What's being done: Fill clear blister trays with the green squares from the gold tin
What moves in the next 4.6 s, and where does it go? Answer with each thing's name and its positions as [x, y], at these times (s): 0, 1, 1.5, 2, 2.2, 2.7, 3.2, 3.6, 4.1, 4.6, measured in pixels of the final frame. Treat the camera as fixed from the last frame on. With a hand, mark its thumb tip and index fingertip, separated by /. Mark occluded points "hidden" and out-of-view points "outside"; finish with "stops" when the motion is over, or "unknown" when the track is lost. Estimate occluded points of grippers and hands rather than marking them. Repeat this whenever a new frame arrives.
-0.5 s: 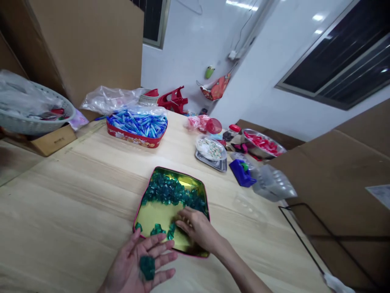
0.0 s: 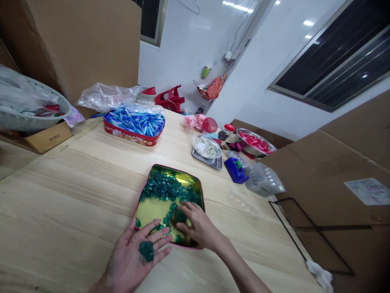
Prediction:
small bunch of green squares: [146, 251] [150, 248] [150, 251] [144, 264] [145, 264] [144, 261] stops
pile of green squares: [169, 190] [161, 203] [154, 221] [154, 221] [154, 221] [154, 221] [154, 221] [154, 221] [171, 214] [160, 212]
left hand: [145, 221]/[160, 220] [138, 217]/[157, 220] [150, 229]/[158, 226] [152, 240]/[158, 238] [152, 240]/[159, 238] [151, 240]/[158, 237] [151, 239]/[158, 238] [154, 238]/[160, 239] stops
right hand: [181, 218]/[180, 206] [175, 228]/[171, 217] [155, 257]/[154, 252] [174, 244]/[173, 232] [191, 224]/[189, 215] [162, 211]/[157, 209] [163, 215]/[163, 212] [161, 231]/[161, 228] [200, 240]/[192, 220] [168, 215]/[166, 200]

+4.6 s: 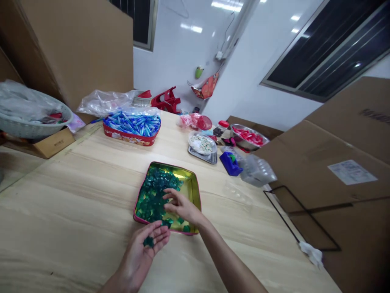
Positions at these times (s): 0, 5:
small bunch of green squares: [148, 242] [123, 269]
left hand: [156, 225]/[162, 222] [129, 241]/[135, 251]
right hand: [167, 204]/[164, 192] [177, 184]/[177, 186]

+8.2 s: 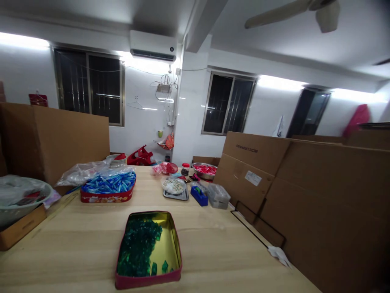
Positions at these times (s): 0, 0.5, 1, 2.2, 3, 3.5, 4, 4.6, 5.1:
single green square: hidden hidden hidden hidden hidden [105, 269] [105, 269] [101, 265] [127, 260]
pile of green squares: [139, 246] [139, 246] [139, 246] [136, 252] [139, 257] [140, 257] [136, 258] [139, 257] [140, 255]

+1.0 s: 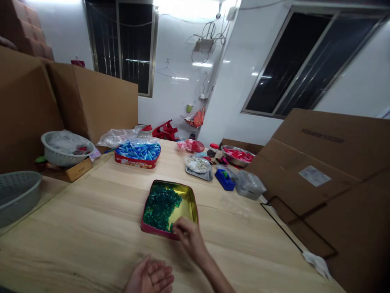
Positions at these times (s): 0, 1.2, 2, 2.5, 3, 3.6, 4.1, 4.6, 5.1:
single green square: hidden hidden hidden [135, 215] [135, 215] [132, 211] [152, 215] [149, 216] [164, 209]
pile of green squares: [160, 207] [159, 210] [161, 215] [163, 216] [160, 216] [163, 217] [167, 218] stops
left hand: [156, 254]/[162, 265] [156, 225]/[157, 226] [155, 225]/[156, 228] [155, 224]/[156, 229] [154, 229]/[154, 233] [132, 214]/[135, 212] [153, 219]/[158, 211] [152, 217]/[155, 213] [164, 211]/[162, 208]
right hand: [173, 226]/[172, 231] [155, 194]/[156, 188] [150, 197]/[148, 196] [165, 193]/[163, 191] [172, 214]/[169, 214] [152, 204]/[152, 206] [185, 210]/[181, 210] [170, 205]/[168, 204] [168, 208]/[169, 210]

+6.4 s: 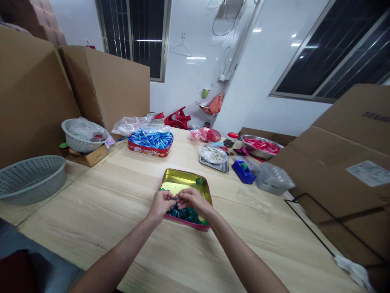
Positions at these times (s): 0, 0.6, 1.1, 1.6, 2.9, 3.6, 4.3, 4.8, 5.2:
single green square: [175, 199] [173, 197] [156, 189] [162, 192] hidden hidden hidden hidden hidden
left hand: [177, 201]/[175, 200] [173, 201]/[172, 199] [159, 191]/[158, 187] [166, 194]/[163, 189] [162, 205]/[163, 203] [159, 204]/[159, 202] stops
right hand: [178, 197]/[177, 199] [190, 187]/[186, 189] [200, 183]/[198, 185] [189, 185]/[189, 189] [183, 208]/[179, 207] [177, 202]/[177, 198] [167, 204]/[164, 199] [179, 198]/[179, 202] [173, 197]/[169, 201]

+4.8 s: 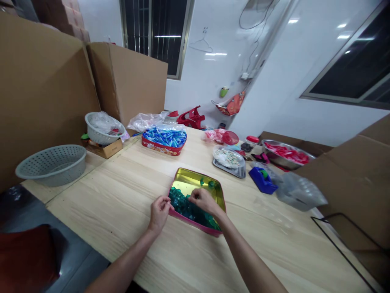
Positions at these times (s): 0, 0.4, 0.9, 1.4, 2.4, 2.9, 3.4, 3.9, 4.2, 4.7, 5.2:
right hand: [191, 199]/[190, 202] [184, 197]/[180, 200] [204, 185]/[200, 184] [180, 202]/[175, 197] [178, 193]/[175, 192] [195, 192]/[194, 195] [181, 193]/[177, 188] [208, 190]/[205, 189] [193, 197]/[192, 200] [213, 203]/[208, 205] [217, 210]/[211, 206]

